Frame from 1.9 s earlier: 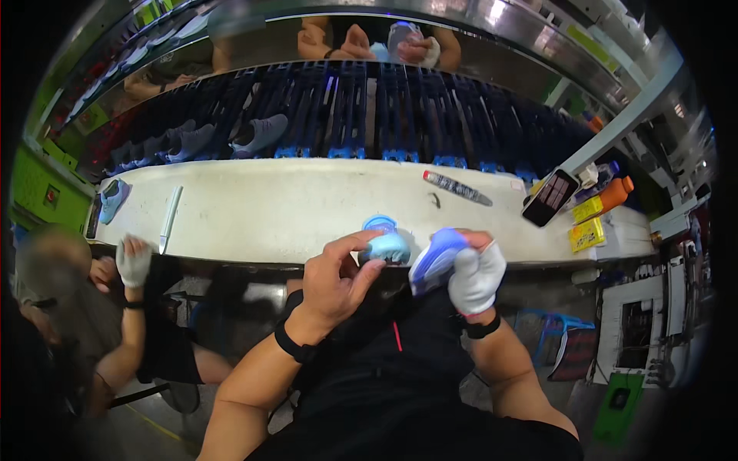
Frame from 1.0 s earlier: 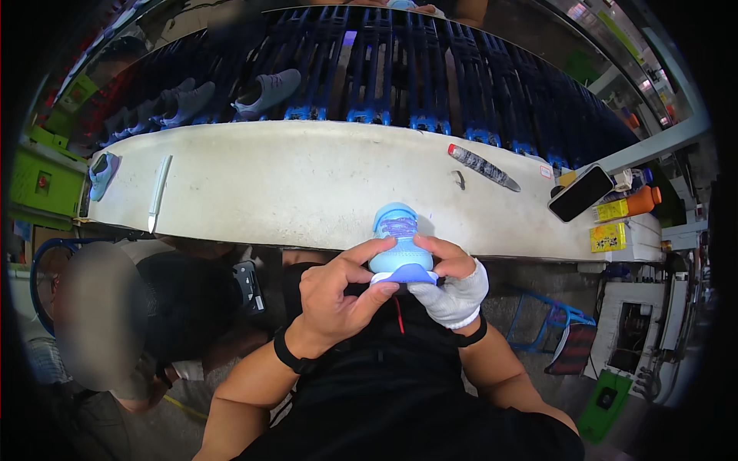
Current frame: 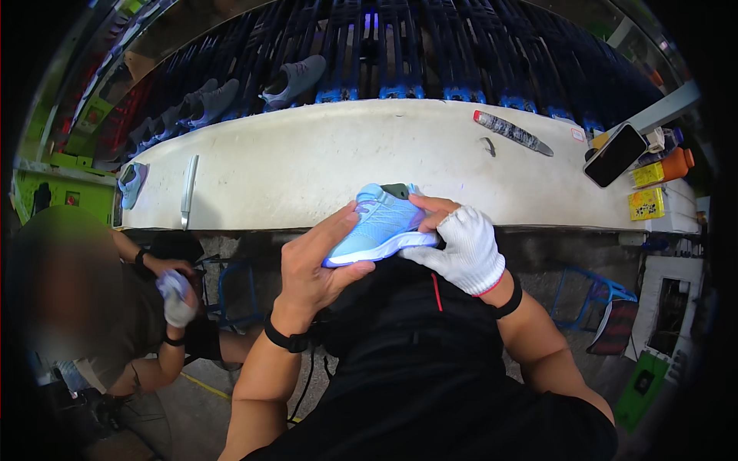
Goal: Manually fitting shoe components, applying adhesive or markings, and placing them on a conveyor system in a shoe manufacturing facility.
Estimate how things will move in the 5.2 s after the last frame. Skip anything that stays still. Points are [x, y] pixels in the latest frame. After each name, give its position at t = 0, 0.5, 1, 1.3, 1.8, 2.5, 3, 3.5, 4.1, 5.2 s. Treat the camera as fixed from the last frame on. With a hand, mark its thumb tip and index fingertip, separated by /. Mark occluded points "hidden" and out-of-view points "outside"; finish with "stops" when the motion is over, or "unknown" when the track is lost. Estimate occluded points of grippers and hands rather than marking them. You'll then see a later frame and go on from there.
light blue shoe upper on a last: [376, 221] [401, 224] [461, 232] [463, 237] [412, 206] [388, 161] [486, 172] [389, 231] [379, 235] [364, 247]
purple and white shoe sole: [381, 249] [401, 268] [478, 272] [477, 278] [424, 240] [425, 154] [502, 197] [396, 271] [381, 277] [377, 274]
left hand: [378, 266]/[354, 216] [394, 275]/[376, 229] [447, 271]/[440, 261] [453, 279]/[438, 254] [384, 257]/[380, 208] [399, 198]/[377, 150] [478, 215]/[467, 164] [393, 319]/[382, 214] [386, 284]/[368, 229] [375, 289]/[329, 209]
right hand: [407, 255]/[427, 234] [421, 260]/[439, 213] [451, 300]/[470, 242] [462, 305]/[475, 264] [478, 182]/[459, 169] [449, 139]/[422, 119] [519, 150]/[482, 118] [412, 254]/[422, 206] [396, 275]/[385, 262] [385, 281]/[392, 222]

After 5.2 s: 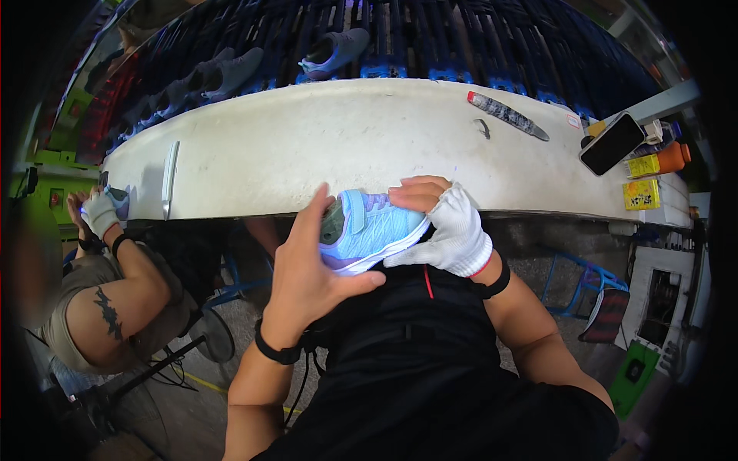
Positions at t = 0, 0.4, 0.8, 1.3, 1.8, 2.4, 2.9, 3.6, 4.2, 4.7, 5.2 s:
light blue shoe upper on a last: [367, 226] [366, 230] [450, 206] [475, 199] hidden hidden hidden hidden hidden hidden hidden
purple and white shoe sole: [381, 254] [389, 250] [454, 258] [468, 231] hidden hidden hidden hidden hidden hidden hidden
light blue shoe upper on a last: [336, 53] [336, 53] [336, 53] [348, 52] [343, 141] [370, 164] [392, 198] [371, 204] [370, 211] [332, 220] [321, 227]
purple and white shoe sole: hidden hidden hidden outside outside outside outside [399, 252] [391, 252] [333, 256] [332, 254]
left hand: [378, 269]/[331, 187] [373, 255]/[328, 204] [370, 101]/[352, 60] [334, 53]/[324, 55] [295, 128]/[313, 138] [336, 140]/[334, 121] [401, 217]/[412, 182] [390, 267]/[356, 246] [381, 262]/[344, 253] [356, 277]/[328, 163] [326, 270]/[298, 204]
right hand: [388, 261]/[396, 200] [385, 264]/[392, 207] [435, 256]/[478, 199] [461, 252]/[524, 190] unknown

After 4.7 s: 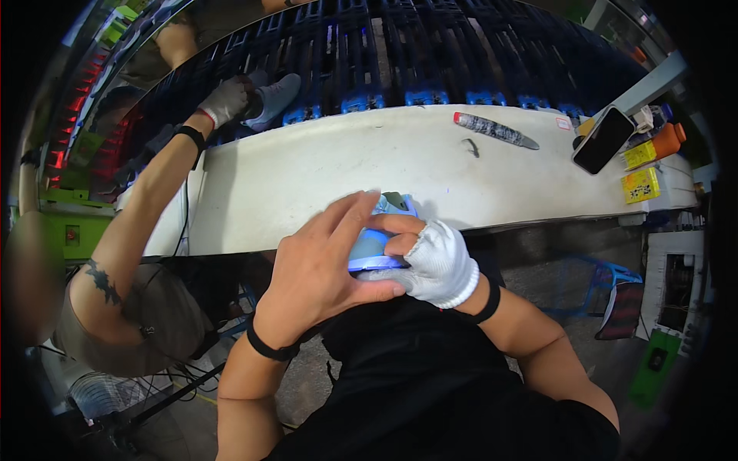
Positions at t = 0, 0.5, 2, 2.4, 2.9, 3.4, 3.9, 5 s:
light blue shoe upper on a last: [381, 230] [365, 241] [443, 246] [424, 243] [375, 204] [401, 174] [451, 230] [366, 266]
purple and white shoe sole: [378, 264] [372, 265] [464, 291] [448, 269] [421, 187] [444, 162] [482, 219] [379, 291]
left hand: [399, 280]/[374, 184] [368, 280]/[340, 223] [448, 297]/[422, 270] [388, 268]/[392, 232] [403, 250]/[381, 175] [409, 213]/[384, 160] [425, 236]/[431, 190] [371, 302]/[364, 245]
right hand: [374, 284]/[393, 254] [394, 262]/[401, 229] [443, 316]/[456, 280] [526, 226]/[491, 226] [372, 237]/[367, 162] [432, 163]/[420, 136] [492, 198]/[465, 127] [392, 286]/[401, 268]

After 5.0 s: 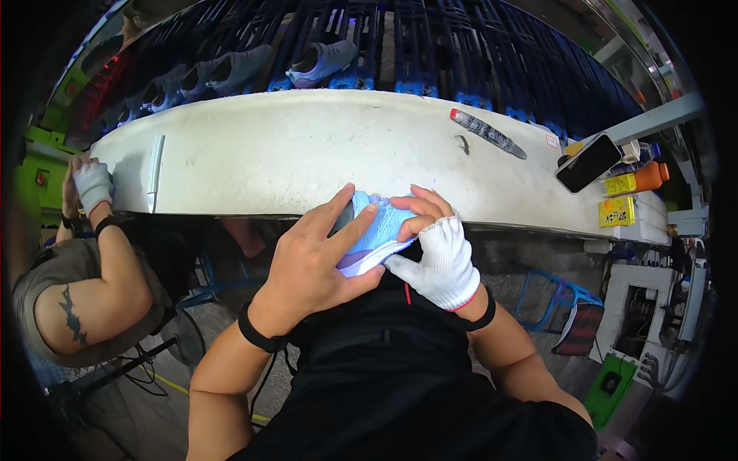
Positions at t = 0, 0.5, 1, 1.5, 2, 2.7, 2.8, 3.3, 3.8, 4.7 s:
light blue shoe upper on a last: [375, 228] [373, 225] [385, 228] [502, 213] [526, 147] hidden hidden hidden hidden hidden
purple and white shoe sole: [378, 257] [390, 249] [390, 258] [497, 247] [520, 185] hidden hidden hidden hidden hidden
light blue shoe upper on a last: [323, 62] [323, 62] [323, 62] [323, 62] [323, 62] [323, 62] [341, 57] [327, 51] [313, 181] [258, 225]
purple and white shoe sole: hidden hidden hidden hidden outside outside outside outside outside [518, 140]
left hand: [368, 267]/[375, 208] [368, 253]/[380, 219] [379, 275]/[388, 201] [487, 244]/[483, 175] [445, 181]/[440, 160] [392, 110]/[379, 92] [335, 80]/[310, 59] [301, 61]/[302, 67] [288, 162]/[291, 162] [352, 239]/[369, 209]
right hand: [388, 255]/[403, 238] [389, 255]/[401, 222] [395, 255]/[409, 210] [487, 267]/[535, 203] [557, 204]/[603, 153] outside outside outside outside [532, 168]/[538, 140]

